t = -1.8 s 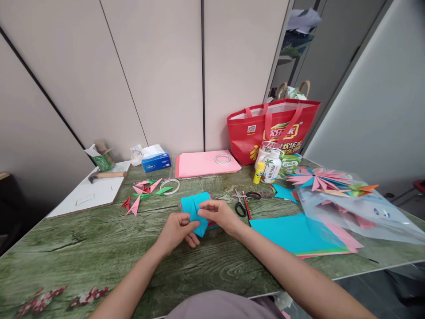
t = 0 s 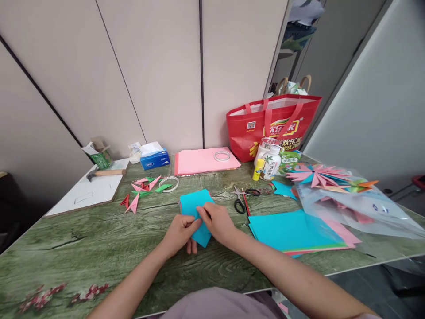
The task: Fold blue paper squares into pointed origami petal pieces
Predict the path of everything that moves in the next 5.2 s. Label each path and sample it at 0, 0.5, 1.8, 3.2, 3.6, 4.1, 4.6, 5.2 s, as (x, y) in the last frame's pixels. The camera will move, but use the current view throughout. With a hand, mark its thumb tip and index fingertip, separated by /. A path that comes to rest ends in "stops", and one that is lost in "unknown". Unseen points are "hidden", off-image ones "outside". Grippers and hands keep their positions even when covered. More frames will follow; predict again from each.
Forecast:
blue origami petal: (202, 233) (203, 235) (192, 214) (193, 218) (194, 217) (194, 218) (195, 222) (193, 222)
left hand: (203, 222)/(197, 236) (205, 223)/(200, 239) (192, 210)/(191, 217) (191, 212)/(192, 209) (192, 212)/(192, 212) stops
right hand: (199, 209)/(204, 219) (198, 211)/(202, 218) (197, 211)/(204, 209) (198, 211)/(196, 208) (198, 211)/(197, 211) stops

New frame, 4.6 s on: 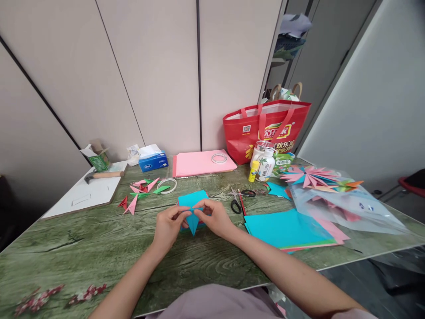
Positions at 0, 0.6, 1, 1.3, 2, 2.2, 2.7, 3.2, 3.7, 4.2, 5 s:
blue origami petal: (193, 222) (191, 222) (192, 221) (192, 214) (192, 205) (192, 209) (190, 205) (188, 209) (186, 212) (189, 216) (189, 212)
right hand: (194, 211)/(193, 211) (194, 213)/(191, 211) (195, 210)/(199, 213) (195, 210)/(197, 210) (195, 212)/(197, 203) (194, 212)/(198, 213) (194, 211)/(196, 204) (194, 211)/(195, 207) (196, 212)/(195, 208) (195, 213)/(195, 216) (193, 212)/(196, 215)

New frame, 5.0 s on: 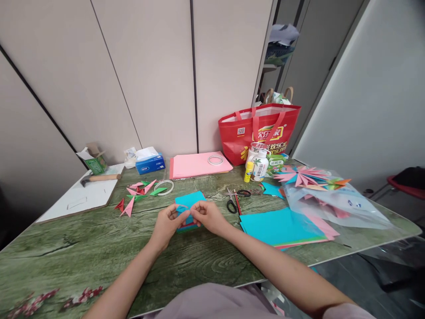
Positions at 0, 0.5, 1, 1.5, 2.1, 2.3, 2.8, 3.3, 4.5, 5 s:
left hand: (191, 213)/(187, 215) (189, 213)/(185, 218) (187, 209)/(188, 212) (193, 215)/(191, 222) (187, 207)/(191, 219) (188, 209)/(190, 220) (189, 210)/(192, 218) (193, 216)/(190, 225) (190, 214)/(190, 214) (190, 213)/(188, 214)
right hand: (189, 212)/(192, 215) (188, 217)/(191, 216) (192, 207)/(192, 208) (191, 210)/(195, 212) (191, 211)/(195, 208) (191, 212)/(195, 209) (191, 210)/(197, 208) (191, 212)/(195, 207) (192, 211)/(194, 205) (194, 211)/(192, 210)

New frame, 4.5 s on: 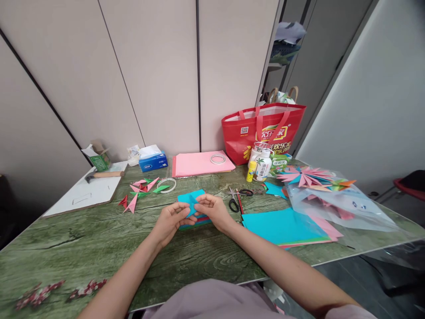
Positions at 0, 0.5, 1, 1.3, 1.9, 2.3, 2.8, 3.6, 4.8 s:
left hand: (192, 211)/(192, 211) (192, 210)/(190, 212) (191, 211)/(189, 205) (190, 211)/(191, 205) (191, 211)/(190, 208) (189, 211)/(188, 207) (185, 215)/(193, 220) (194, 217)/(193, 214) (186, 211)/(192, 216)

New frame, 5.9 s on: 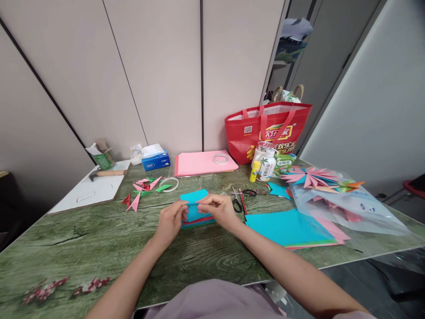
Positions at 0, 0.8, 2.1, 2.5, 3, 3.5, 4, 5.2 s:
blue origami petal: (193, 206) (195, 213) (153, 195) stops
blue paper square: (195, 196) (195, 196) (195, 205) (197, 204) (197, 202) (192, 197) (192, 197) (193, 204)
left hand: (186, 207)/(190, 210) (192, 212)/(192, 222) (182, 199)/(180, 195) (180, 198)/(177, 192) (188, 203)/(188, 195) (182, 198)/(183, 188) (187, 202)/(172, 181) (187, 203)/(187, 197)
right hand: (199, 208)/(202, 208) (195, 210)/(201, 216) (194, 223)/(193, 211) (209, 194)/(205, 194) (211, 192)/(213, 181) (200, 210)/(195, 196) (200, 204)/(201, 208) (201, 202)/(198, 199)

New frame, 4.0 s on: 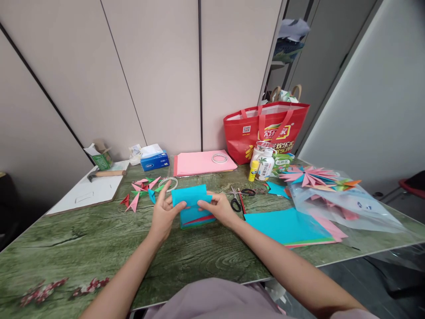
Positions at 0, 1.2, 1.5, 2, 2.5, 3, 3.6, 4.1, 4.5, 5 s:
left hand: (186, 202)/(171, 181) (186, 203)/(186, 196) (183, 201)/(185, 197) (184, 202)/(186, 198) stops
right hand: (199, 204)/(200, 208) (200, 202)/(197, 199) (201, 201)/(198, 198) (201, 201)/(198, 199) (201, 200)/(200, 197) (201, 200)/(202, 196) (201, 200)/(199, 198) stops

